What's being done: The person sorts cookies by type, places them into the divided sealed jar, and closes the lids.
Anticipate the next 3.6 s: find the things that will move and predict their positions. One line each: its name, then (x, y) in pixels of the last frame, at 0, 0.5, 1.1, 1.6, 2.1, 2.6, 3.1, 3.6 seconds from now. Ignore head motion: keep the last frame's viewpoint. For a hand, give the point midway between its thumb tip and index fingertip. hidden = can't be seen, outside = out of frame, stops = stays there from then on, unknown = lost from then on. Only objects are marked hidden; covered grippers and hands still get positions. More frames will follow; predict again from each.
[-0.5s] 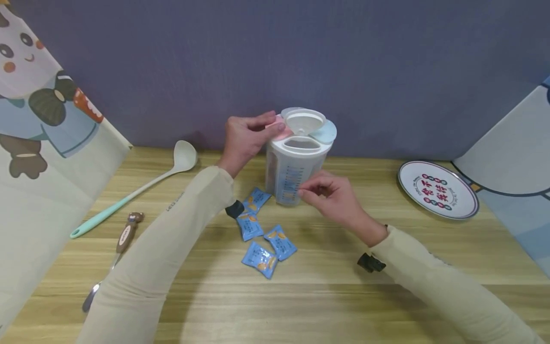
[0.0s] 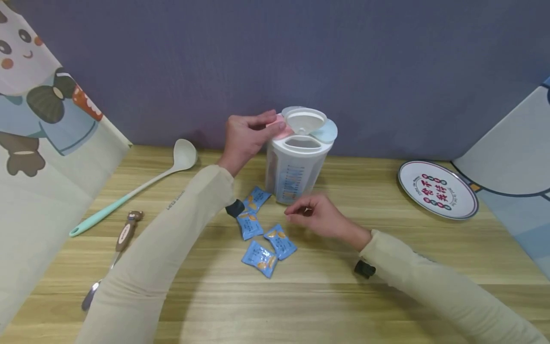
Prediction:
blue cookie packet: (280, 242) (280, 242) (282, 241) (288, 242) (295, 229) (298, 213) (301, 187) (313, 141)
right hand: (290, 218) (282, 232) (282, 240) (291, 235) (302, 224) (311, 209) (319, 182) (336, 139)

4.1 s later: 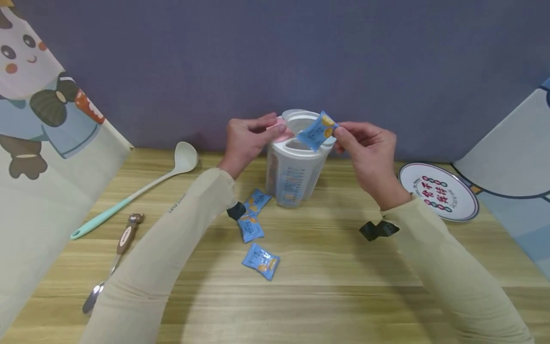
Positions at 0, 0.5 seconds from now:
blue cookie packet: (317, 131) (311, 141)
right hand: (340, 128) (329, 137)

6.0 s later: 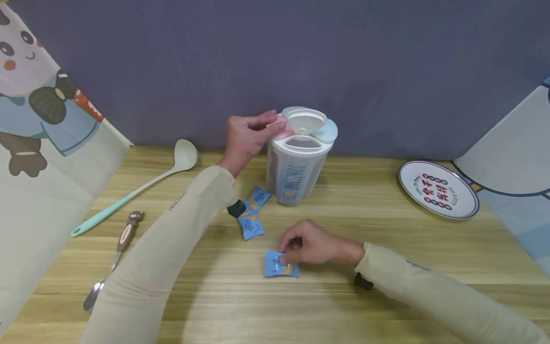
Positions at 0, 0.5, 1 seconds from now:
blue cookie packet: (281, 265) (288, 232) (293, 207)
right hand: (283, 262) (296, 229) (302, 205)

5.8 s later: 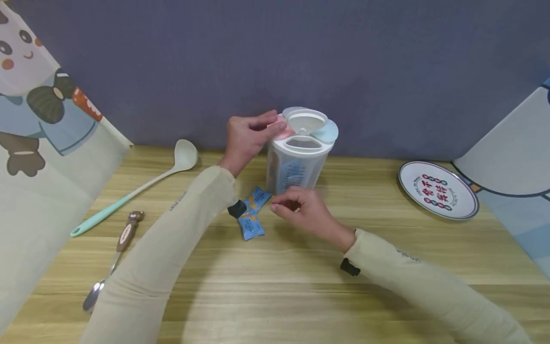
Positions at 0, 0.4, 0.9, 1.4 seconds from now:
right hand: (274, 207) (264, 222) (261, 227) (262, 230)

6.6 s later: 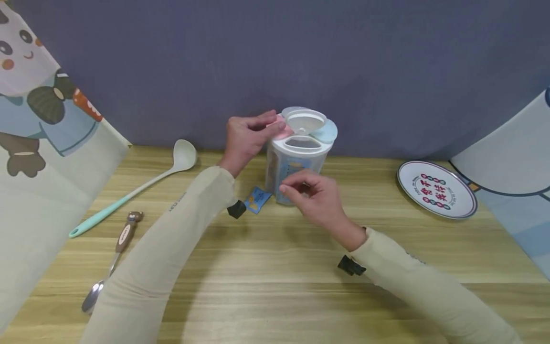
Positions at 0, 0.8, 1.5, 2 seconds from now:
blue cookie packet: (257, 200) (256, 200) (257, 209) (265, 221)
right hand: (285, 188) (257, 209) (258, 214) (272, 218)

